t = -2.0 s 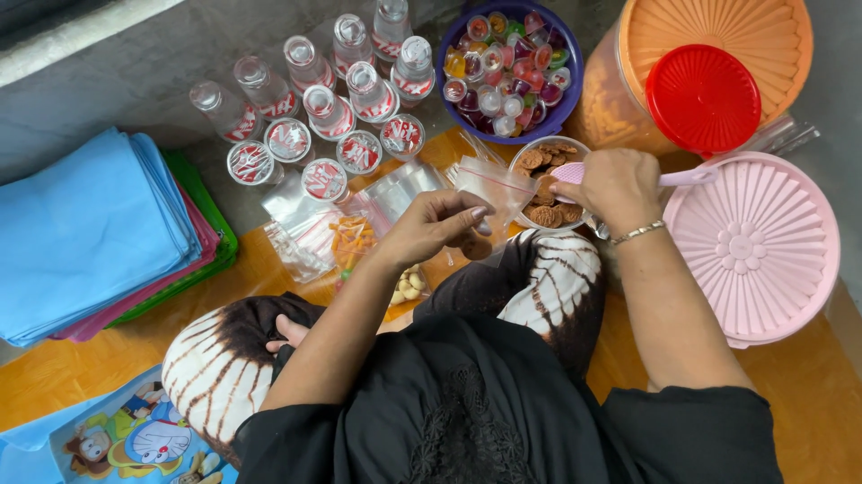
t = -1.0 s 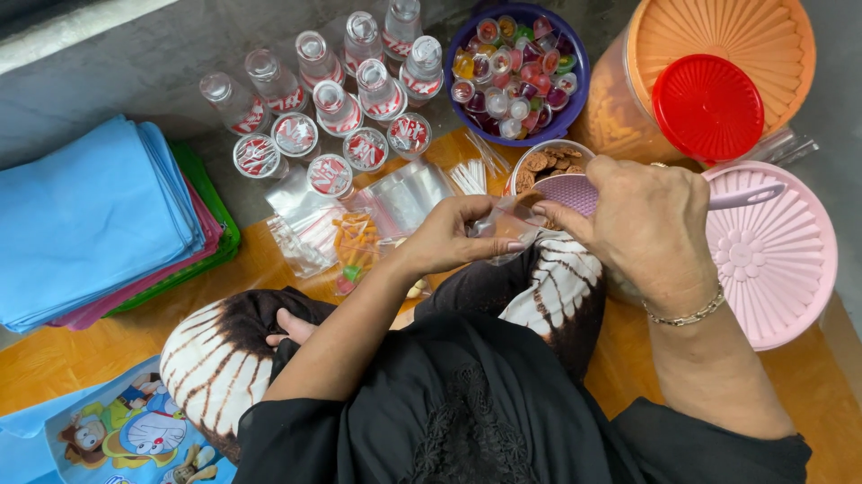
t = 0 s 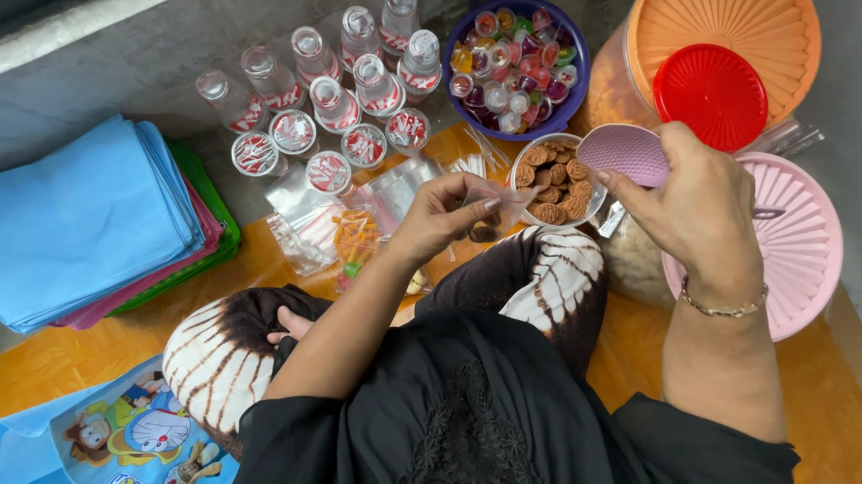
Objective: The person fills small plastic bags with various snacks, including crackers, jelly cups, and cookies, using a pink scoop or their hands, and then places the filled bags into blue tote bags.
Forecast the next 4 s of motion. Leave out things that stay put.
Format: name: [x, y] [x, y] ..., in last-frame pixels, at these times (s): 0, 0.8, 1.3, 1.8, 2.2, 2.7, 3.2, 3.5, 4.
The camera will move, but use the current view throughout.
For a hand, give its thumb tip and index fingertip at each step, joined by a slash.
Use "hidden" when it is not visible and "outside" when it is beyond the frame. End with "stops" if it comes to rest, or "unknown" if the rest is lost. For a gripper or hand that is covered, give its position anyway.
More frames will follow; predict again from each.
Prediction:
pink plastic scoop: [633, 156] [572, 185] [560, 193] [563, 195] [549, 193] [547, 197] [581, 161] [608, 156] [578, 195]
clear zip bag of brown cookies: [492, 212] [476, 259] [479, 258] [480, 256] [481, 257] [481, 257] [499, 242] [514, 219] [515, 224]
left hand: [494, 205]/[497, 205] [481, 217]/[484, 223] [496, 217]/[492, 227] [499, 218]/[495, 227] [497, 219]/[493, 229] [500, 222]/[495, 229] [511, 244]/[504, 241] [530, 235]/[489, 223] [540, 238]/[514, 226]
right hand: [599, 178]/[665, 179] [544, 200]/[587, 187] [540, 212]/[573, 192] [546, 206]/[572, 192] [529, 203]/[558, 192] [528, 204]/[558, 194] [558, 168]/[594, 168] [571, 180]/[592, 173] [530, 218]/[594, 198]

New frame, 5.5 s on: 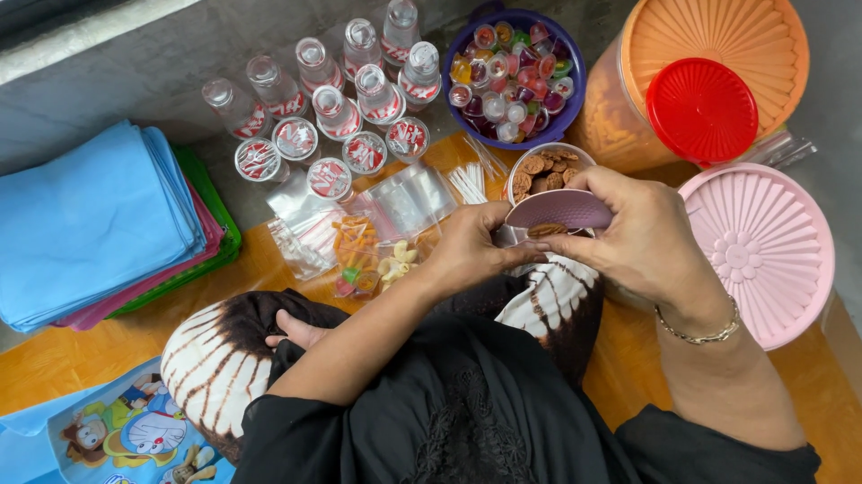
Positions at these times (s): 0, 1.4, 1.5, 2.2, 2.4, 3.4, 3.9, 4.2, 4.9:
pink plastic scoop: [568, 210] [622, 190] [612, 188] [613, 156] [611, 127] [749, 92] [748, 89] [729, 101] [577, 238]
clear zip bag of brown cookies: [520, 242] [530, 223] [530, 223] [533, 214] [510, 209] [507, 218] [654, 161] [618, 172] [528, 242]
round red ribbed lid: [702, 110] [702, 110] [702, 110] [702, 110] [702, 110] [695, 109] [685, 103] [671, 102] [563, 205]
left hand: [546, 252]/[527, 237] [541, 247]/[552, 198] [541, 244]/[553, 194] [524, 206]/[549, 191] [497, 188]/[511, 182] [506, 191]/[505, 211] [664, 132]/[654, 141] [628, 140]/[630, 152] [542, 234]/[547, 233]
right hand: [541, 242]/[557, 202] [563, 224]/[590, 179] [564, 216]/[584, 182] [562, 177]/[586, 147] [556, 164]/[595, 103] [752, 130]/[756, 124] [743, 125]/[757, 125] [720, 128]/[748, 112] [569, 251]/[603, 220]

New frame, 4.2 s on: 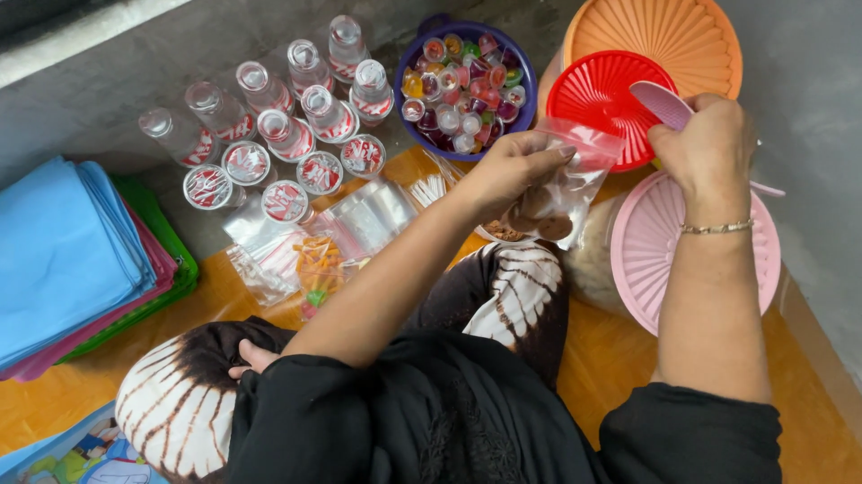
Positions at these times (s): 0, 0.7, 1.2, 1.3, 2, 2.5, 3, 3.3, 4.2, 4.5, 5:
pink plastic scoop: [665, 106] [533, 248] [521, 209] [522, 207] [509, 263] [515, 183] hidden hidden [357, 337] stops
clear zip bag of brown cookies: [562, 184] [485, 256] [490, 219] [488, 217] [468, 226] [447, 219] [469, 242] [430, 274] [362, 261] stops
round red ribbed lid: [610, 110] [518, 215] [521, 189] [520, 190] [502, 200] stops
left hand: [568, 152]/[572, 163] [496, 247]/[503, 245] [503, 205]/[506, 198] [499, 203]/[503, 199] [476, 206]/[478, 209] [453, 201]/[458, 199] [451, 225]/[470, 231] [412, 323]/[432, 258] [357, 306]/[346, 287] [352, 303]/[342, 266] [385, 288]/[339, 252]
right hand: [660, 132]/[685, 116] [529, 260]/[560, 226] [525, 229]/[548, 204] [525, 226]/[556, 206] [495, 267]/[517, 253] [516, 194]/[541, 164] [532, 228]/[502, 189] [485, 247]/[479, 251] [370, 307]/[369, 249] [360, 297]/[364, 274] [363, 280]/[352, 257]

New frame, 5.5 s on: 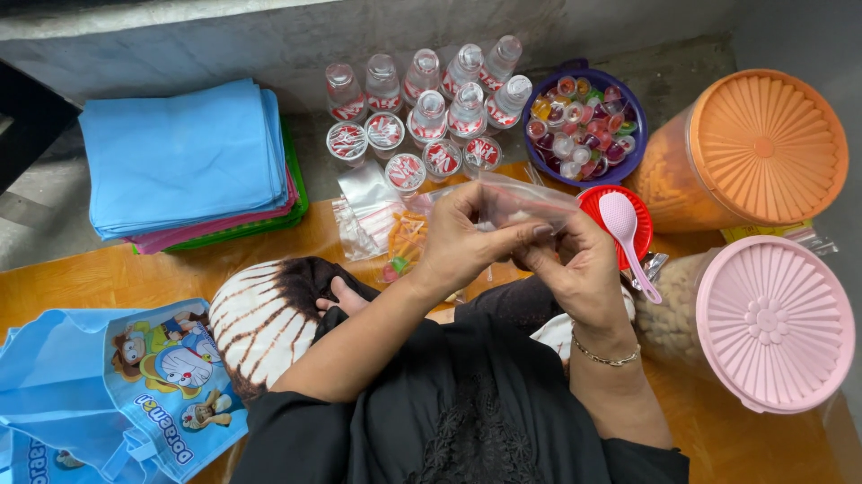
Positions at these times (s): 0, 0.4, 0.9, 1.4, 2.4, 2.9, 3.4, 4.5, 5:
clear zip bag of brown cookies: [525, 215] [524, 210] [536, 218] [526, 218] [522, 242] [505, 240] [511, 242] [454, 232] [413, 250]
left hand: [539, 223]/[515, 206] [536, 225]/[470, 151] [540, 240]/[521, 228] [534, 234]/[525, 231] [525, 233]/[524, 231] [519, 238]/[515, 226] [516, 246]/[513, 243] [431, 234]/[429, 237] [403, 234]/[393, 239]
right hand: [508, 242]/[516, 215] [525, 240]/[533, 221] [521, 244]/[525, 217] [542, 235]/[547, 221] [536, 234]/[535, 235] [544, 230]/[545, 230] [539, 239]/[541, 243] [496, 216]/[500, 227] [432, 237]/[440, 241]

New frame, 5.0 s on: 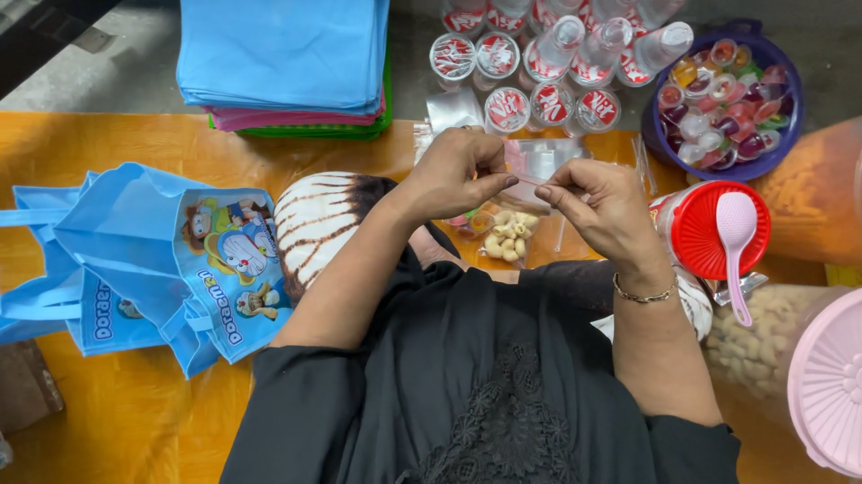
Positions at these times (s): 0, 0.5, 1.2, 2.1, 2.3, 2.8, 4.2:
clear zip bag of brown cookies: [528, 196] [487, 201] [491, 229] stops
blue Doraemon tote bag: [280, 46] [280, 46] [280, 46] [271, 24] [265, 49] [320, 67] [364, 196]
left hand: [511, 176]/[497, 179] [479, 171]/[471, 158] [281, 104]/[298, 110] [280, 98]/[294, 107] [244, 77]/[215, 112] [273, 88]/[270, 93] [182, 203]/[224, 201]
right hand: [540, 188]/[547, 195] [527, 189]/[532, 191] [336, 115]/[321, 75] [321, 59]/[324, 66] outside/[324, 26] [272, 235]/[282, 232] [452, 176]/[438, 172]

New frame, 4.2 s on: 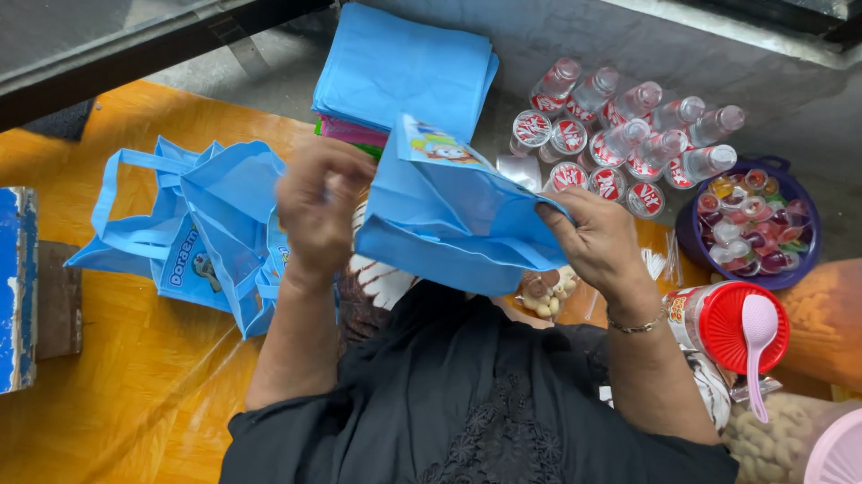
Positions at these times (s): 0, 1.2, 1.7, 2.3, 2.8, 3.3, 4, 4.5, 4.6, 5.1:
blue Doraemon tote bag: [458, 208] [448, 255] [452, 239] [433, 233] [476, 232] [445, 227] [451, 219] [476, 270] [477, 263] [483, 249]
left hand: [355, 163]/[375, 174] [455, 245]/[464, 254] [441, 210]/[459, 187] [401, 184]/[394, 164] [311, 83]/[308, 111] [344, 135]/[323, 153] [409, 127]/[409, 149] [346, 126]/[346, 136] [319, 113]/[307, 100] [414, 277]/[437, 267]
right hand: [541, 207]/[527, 203] [479, 279]/[478, 249] [479, 270]/[478, 274] [481, 287]/[478, 294] [648, 358]/[644, 357] [569, 292]/[592, 251] [449, 220]/[476, 165] [531, 221]/[545, 243] [532, 190]/[544, 219] [555, 170]/[563, 202]

